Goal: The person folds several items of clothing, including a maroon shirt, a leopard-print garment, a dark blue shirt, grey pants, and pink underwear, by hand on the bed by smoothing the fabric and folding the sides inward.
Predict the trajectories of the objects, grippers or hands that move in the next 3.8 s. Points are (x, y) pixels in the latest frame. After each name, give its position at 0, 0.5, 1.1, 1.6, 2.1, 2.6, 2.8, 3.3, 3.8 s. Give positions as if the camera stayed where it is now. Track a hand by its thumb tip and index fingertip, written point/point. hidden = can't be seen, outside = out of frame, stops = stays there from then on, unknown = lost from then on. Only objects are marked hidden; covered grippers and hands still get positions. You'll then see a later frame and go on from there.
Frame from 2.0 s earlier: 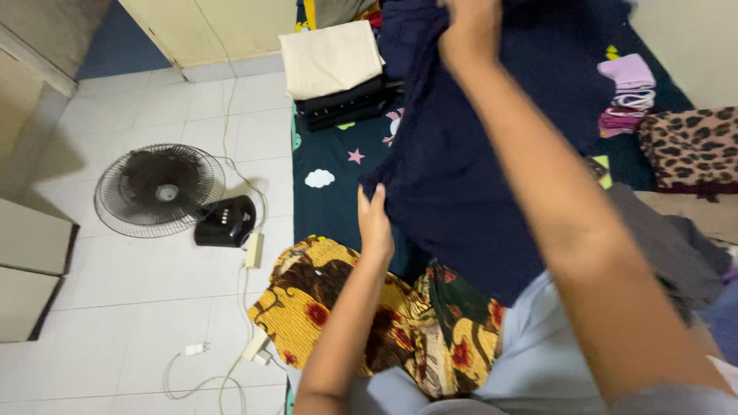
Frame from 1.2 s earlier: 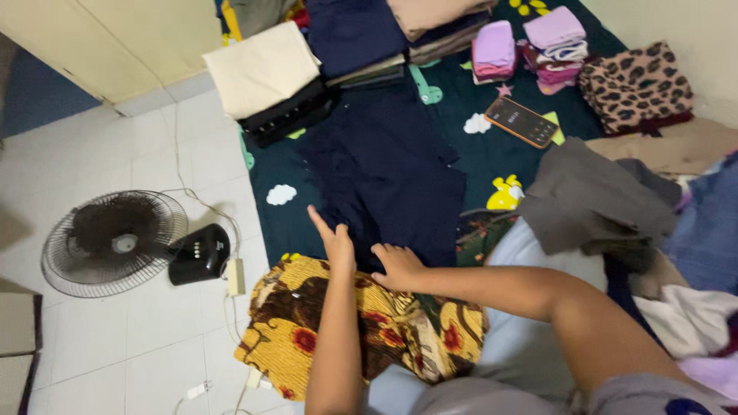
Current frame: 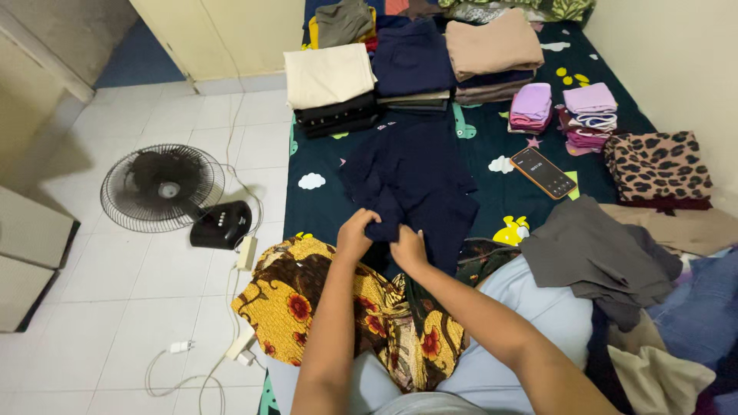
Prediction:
navy blue garment: (409, 184) (408, 186) (402, 193) (407, 184) (411, 190) (420, 191) (417, 215) (421, 228) (453, 228)
left hand: (376, 227)/(375, 219) (363, 221)/(355, 214) (356, 236)/(355, 228) (352, 213)/(344, 204) (351, 215)/(345, 210) (386, 211)/(372, 200) (368, 202)/(368, 193) (403, 210)/(405, 201) (456, 194)/(454, 169)
right hand: (391, 241)/(397, 226) (405, 241)/(408, 233) (464, 232)/(455, 216) (464, 123)/(455, 111) (357, 207)/(342, 202) (385, 220)/(372, 198) (393, 208)/(387, 193) (431, 202)/(428, 194) (467, 187)/(462, 175)

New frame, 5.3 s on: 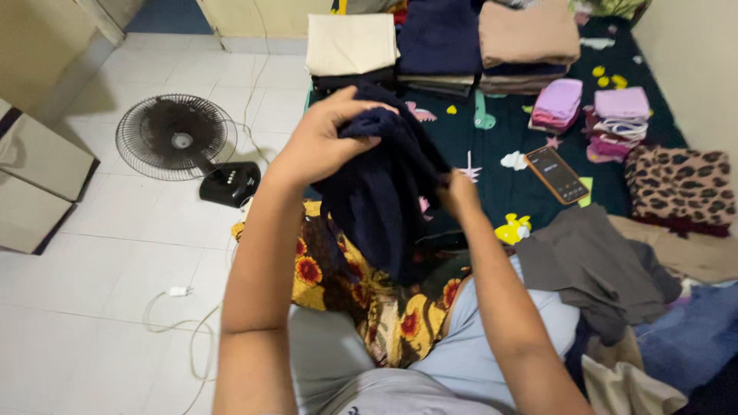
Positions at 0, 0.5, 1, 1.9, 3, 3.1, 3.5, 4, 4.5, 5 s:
navy blue garment: (375, 179) (435, 146) (400, 171) (403, 176) (403, 184) (404, 182) (406, 184) (397, 177) stops
left hand: (379, 147)/(391, 117) (336, 147)/(337, 123) (333, 163)/(313, 162) (344, 177)/(312, 164) (342, 187)/(313, 175) (342, 189)/(309, 174) (360, 187)/(358, 171) (361, 219)/(358, 186) (370, 237)/(371, 209) (371, 223)/(370, 207)
right hand: (440, 190)/(439, 180) (570, 137)/(573, 117) (450, 106)/(462, 88) (431, 184)/(438, 165) (464, 202)/(484, 198) (465, 207)/(485, 200) (470, 217)/(486, 198) (416, 212)/(424, 175) (434, 245)/(429, 217) (446, 218)/(447, 211)

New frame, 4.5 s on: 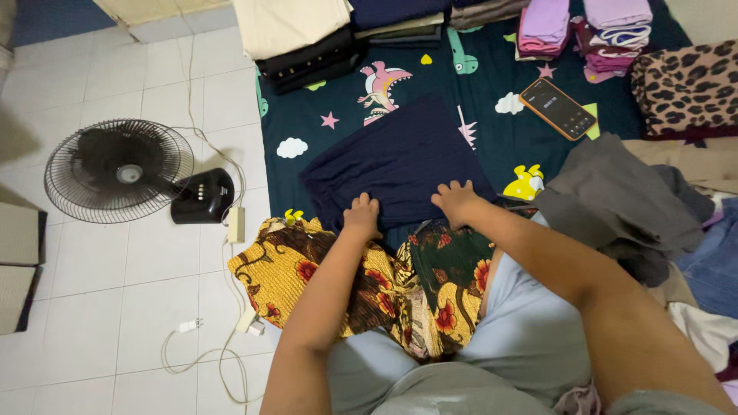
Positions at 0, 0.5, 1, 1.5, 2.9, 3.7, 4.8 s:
thin grey cable: (453, 216) (453, 216) (468, 169) (450, 139) (494, 164) stops
left hand: (382, 238)/(375, 208) (379, 223)/(373, 205) (363, 217)/(365, 208) (350, 199)/(346, 195) (329, 181)/(280, 173) (385, 183)/(376, 158) (336, 171)/(349, 160)
right hand: (451, 230)/(438, 202) (455, 197)/(454, 188) (490, 164)/(483, 148) (467, 143)/(464, 128) (372, 224)/(363, 193) (409, 186)/(404, 192) (436, 150)/(422, 145)

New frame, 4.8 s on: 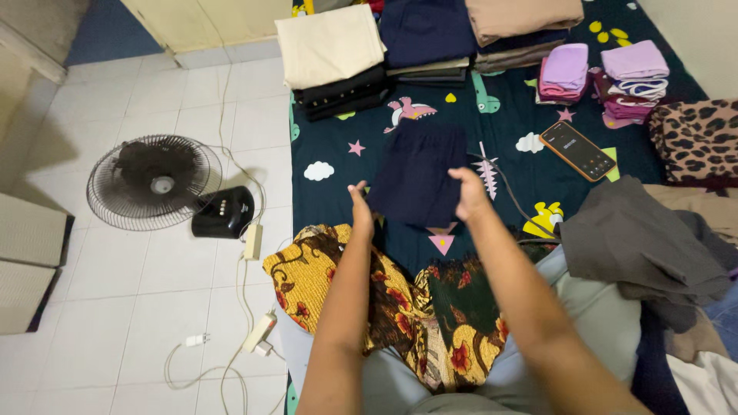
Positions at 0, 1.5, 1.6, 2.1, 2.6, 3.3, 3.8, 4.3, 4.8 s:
navy blue garment: (417, 175) (433, 213) (435, 205) (430, 201) (424, 196) (565, 200) outside (736, 115) outside
left hand: (354, 185)/(366, 176) (417, 208)/(414, 178) (419, 213)/(413, 183) (415, 214)/(398, 184) (409, 217)/(406, 209) (427, 225)/(432, 221) (521, 216)/(513, 192) (521, 211)/(517, 188) (522, 213)/(519, 189)
right hand: (453, 171)/(439, 167) (426, 185)/(422, 163) (417, 195)/(411, 171) (450, 187)/(468, 169) (473, 199)/(457, 198) (618, 217)/(597, 200) outside outside outside

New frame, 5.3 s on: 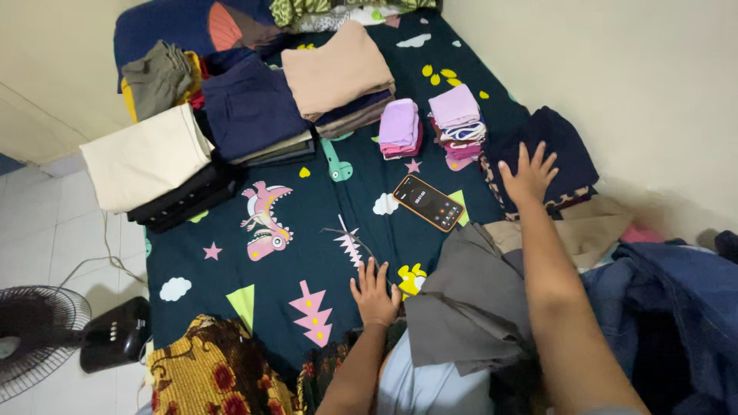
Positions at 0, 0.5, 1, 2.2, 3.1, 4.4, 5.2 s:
grey drawstring shorts: (464, 302) (454, 310) (436, 372) (271, 333) outside (223, 347) (233, 386)
left hand: (394, 287)/(385, 264) (392, 286)/(380, 264) (405, 324)/(393, 296) (273, 337)/(252, 316) (270, 376)/(297, 348) (295, 355)/(269, 319) (251, 362)/(254, 343)
right hand: (499, 165)/(522, 142) (468, 251)/(481, 238) (468, 299)/(471, 296) (312, 334)/(306, 319) (267, 364)/(250, 349) (290, 312)/(290, 289) (277, 332)/(272, 312)

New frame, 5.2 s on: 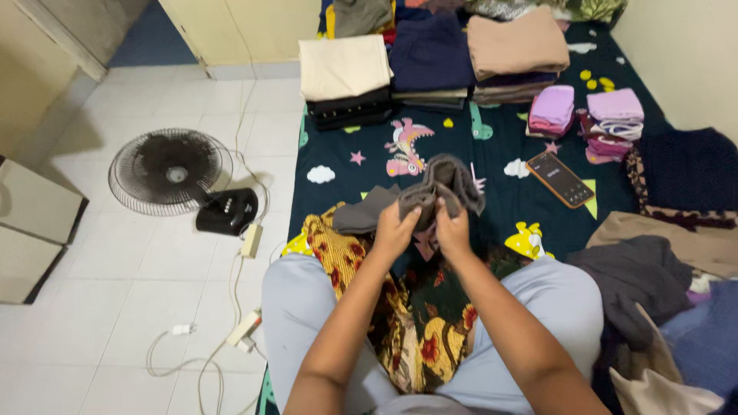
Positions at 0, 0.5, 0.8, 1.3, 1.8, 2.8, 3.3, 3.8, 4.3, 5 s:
grey drawstring shorts: (424, 202) (462, 215) (458, 226) (445, 229) (463, 190) (415, 176) (407, 186) (431, 213) (418, 193) (421, 194)
left hand: (416, 208)/(420, 198) (413, 171)/(432, 166) (424, 172)/(442, 168) (425, 167)/(443, 165) (393, 211)/(403, 192) (370, 234)/(371, 210) (356, 231)/(355, 220) (362, 263)/(368, 245) (356, 199)/(341, 195) (364, 203)/(352, 200)
right hand: (436, 200)/(433, 186) (532, 183)/(531, 170) (528, 174)/(513, 165) (503, 185)/(495, 173) (520, 84)/(522, 79) (458, 237)/(438, 212) (467, 222)/(462, 216) (516, 243)/(510, 234) (473, 167)/(491, 152) (467, 179)/(484, 172)

